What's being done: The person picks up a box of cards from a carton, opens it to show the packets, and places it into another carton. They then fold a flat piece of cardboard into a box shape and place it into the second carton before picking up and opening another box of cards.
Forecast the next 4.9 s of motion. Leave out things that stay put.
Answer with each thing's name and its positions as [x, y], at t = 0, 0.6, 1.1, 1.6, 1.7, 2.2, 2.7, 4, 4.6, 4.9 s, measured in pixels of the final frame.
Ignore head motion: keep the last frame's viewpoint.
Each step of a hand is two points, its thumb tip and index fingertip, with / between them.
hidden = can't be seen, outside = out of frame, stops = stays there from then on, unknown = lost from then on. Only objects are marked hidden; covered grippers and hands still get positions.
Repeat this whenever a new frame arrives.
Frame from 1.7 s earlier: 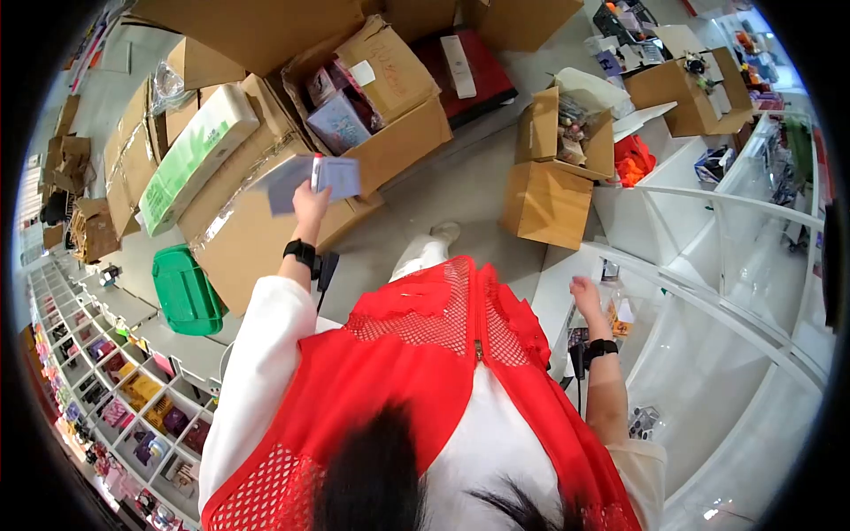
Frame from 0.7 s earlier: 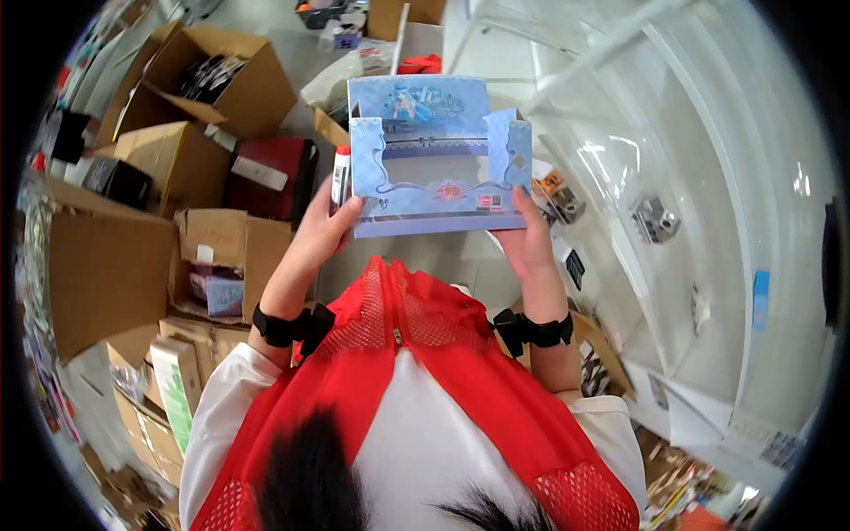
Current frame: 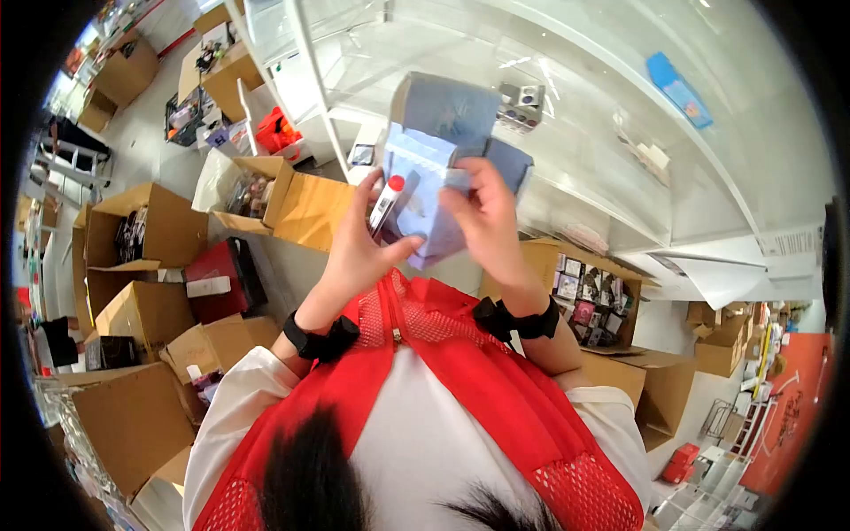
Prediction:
light blue cardboard display box: [445, 162] [589, 233] [569, 272] [546, 221] [545, 225] [557, 250] [543, 237] [496, 231] [509, 139] [525, 164]
white marker with red cap: [385, 204] [507, 192] [497, 209] [485, 288] [480, 272] [522, 242] [459, 179] [503, 195] [495, 210] [502, 213]
left hand: [412, 234]/[379, 174] [520, 211]/[512, 198] [513, 243]/[519, 227] [490, 258]/[496, 250] [486, 254]/[493, 243] [517, 234]/[566, 206] [472, 215]/[467, 194] [496, 224]/[493, 191] [484, 214]/[493, 202] [505, 235]/[509, 208]
right hand: [442, 196]/[451, 167] [658, 260]/[632, 231] [624, 310]/[625, 294] [537, 284]/[551, 217] [531, 276]/[541, 215] [536, 294]/[522, 254] [599, 234]/[600, 216] [535, 202]/[534, 196] [534, 212]/[531, 189] [541, 220]/[546, 214]

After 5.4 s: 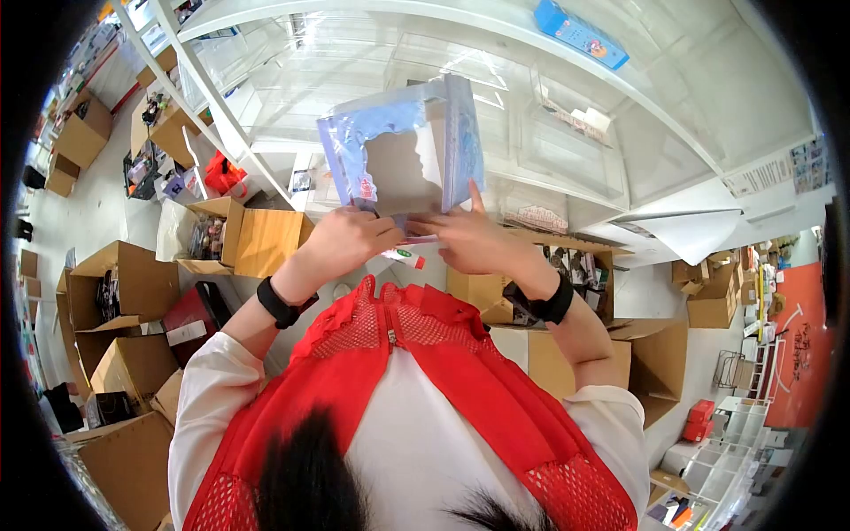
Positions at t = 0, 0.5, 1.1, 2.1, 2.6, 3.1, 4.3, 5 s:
light blue cardboard display box: [402, 153] [409, 151] [398, 170] [389, 145] [390, 176] [398, 188] [428, 189] [422, 201]
white marker with red cap: [401, 256] [391, 227] [395, 241] [364, 197] [317, 140] [328, 165] [332, 176] [340, 167]
left hand: [381, 244]/[387, 237] [374, 232]/[379, 219] [374, 232]/[376, 227] [358, 192]/[360, 155] [326, 158]/[321, 133] [337, 177]/[333, 152] [348, 177]/[349, 171] [358, 169]/[359, 160]
right hand: [449, 252]/[415, 226] [430, 227]/[421, 179] [426, 204]/[412, 189] [404, 183]/[393, 153] [428, 159]/[426, 139] [382, 178]/[383, 156] [376, 176]/[381, 166] [380, 194]/[372, 187]

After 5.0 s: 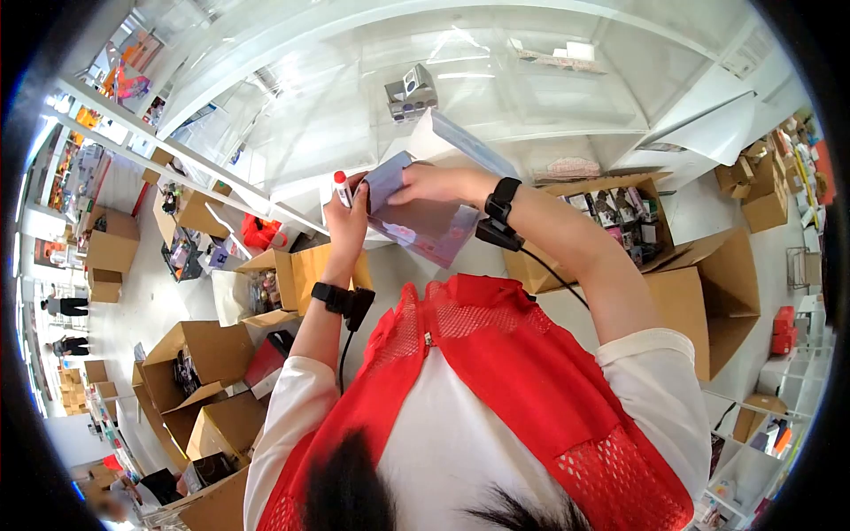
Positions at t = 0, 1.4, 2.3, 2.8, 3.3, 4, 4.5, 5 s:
light blue cardboard display box: [432, 192] [402, 175] [424, 169] [380, 210] [394, 202] [388, 195] [385, 205] [376, 187]
white marker with red cap: [344, 190] [325, 203] [368, 192] [317, 235] [334, 238] [346, 198] [340, 196] [324, 201]
left hand: [361, 185]/[359, 177] [341, 192]/[336, 179] [362, 204]/[361, 173] [333, 233]/[328, 224] [351, 236]/[345, 236] [385, 209]/[370, 194] [373, 196]/[371, 198] [359, 191]/[354, 193]
right hand: [390, 201]/[382, 197] [411, 238]/[417, 227] [404, 183]/[399, 170] [463, 122]/[456, 126] [427, 186]/[418, 173] [418, 155]/[403, 170] [396, 201]/[405, 150] [408, 176]/[396, 145]

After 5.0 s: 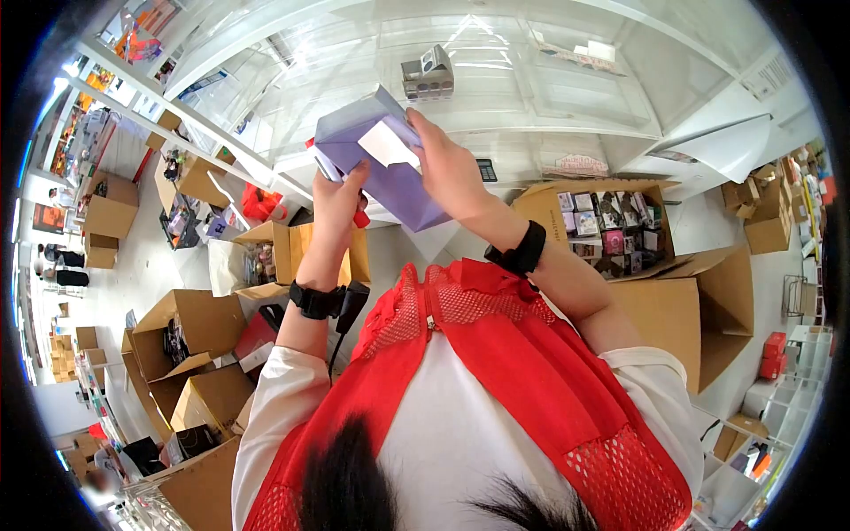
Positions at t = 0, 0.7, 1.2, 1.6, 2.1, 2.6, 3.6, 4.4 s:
light blue cardboard display box: [385, 159] [391, 196] [392, 172] [388, 182] [375, 164] [366, 148] [425, 176] [289, 164]
white marker with red cap: [331, 170] [339, 191] [332, 186] [365, 203] [343, 199] [333, 179] [344, 112] [291, 121]
left hand: [367, 162]/[362, 164] [362, 177]/[361, 186] [364, 178]/[361, 187] [392, 203]/[390, 218] [350, 170]/[353, 179] [347, 157]/[355, 166] [326, 119]/[333, 113] [293, 149]/[312, 96]
right hand: [420, 152]/[410, 118] [408, 201]/[416, 186] [412, 194]/[425, 172] [419, 146]/[401, 157] [409, 142]/[406, 142] [422, 126]/[419, 135] [453, 179]/[444, 159] [309, 111]/[317, 110]

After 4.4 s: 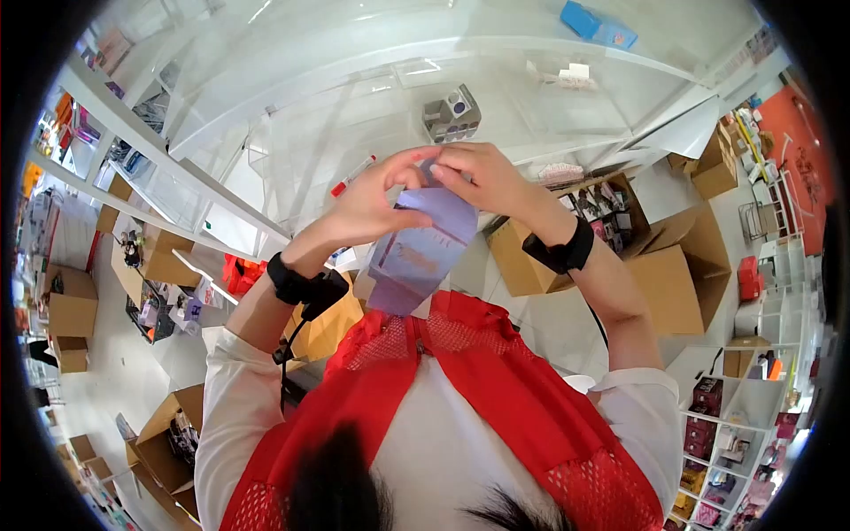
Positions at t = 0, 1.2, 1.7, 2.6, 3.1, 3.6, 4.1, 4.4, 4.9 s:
light blue cardboard display box: [422, 242] [423, 229] [417, 248] [415, 241] [413, 241] [436, 244] [466, 252] [483, 245] [514, 248]
left hand: [429, 223]/[439, 155] [416, 217]/[415, 211] [381, 197]/[385, 200] [352, 179]/[369, 188] [323, 207]/[317, 185] [387, 245]/[379, 215] [387, 250]/[392, 212] [410, 247]/[418, 215] [479, 210]/[504, 180]
right hand: [438, 174]/[443, 173] [439, 239]/[447, 213] [451, 231]/[463, 207] [446, 236]/[438, 227] [555, 162]/[563, 159] [517, 250]/[519, 209] [509, 189]/[505, 173] [525, 189]/[525, 179] [545, 209]/[553, 208]

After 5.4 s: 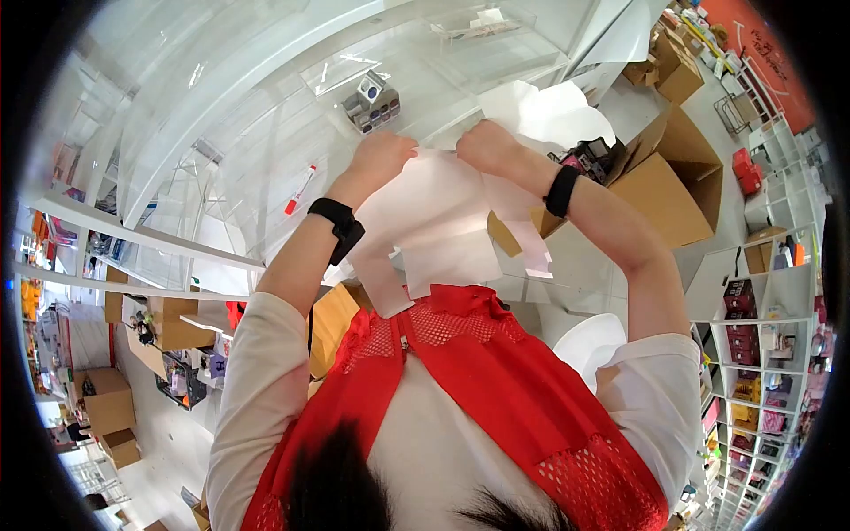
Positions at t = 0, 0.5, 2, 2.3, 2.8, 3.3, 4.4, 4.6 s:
light blue cardboard display box: [452, 206] [437, 204] [575, 255] [652, 273] [696, 256] [736, 234] [792, 239] [794, 224]
left hand: [412, 155]/[410, 153] [416, 164]/[416, 159] [566, 227]/[581, 228] [651, 260]/[659, 258] [697, 246]/[701, 243] [733, 225]/[734, 227] [781, 226]/[787, 225] [782, 215]/[789, 212]
right hand: [470, 155]/[476, 157] [434, 154]/[439, 154] [590, 250]/[593, 251] [661, 277]/[664, 278] [704, 258]/[703, 260] [742, 233]/[745, 237] [787, 245]/[789, 239] [787, 227]/[790, 222]

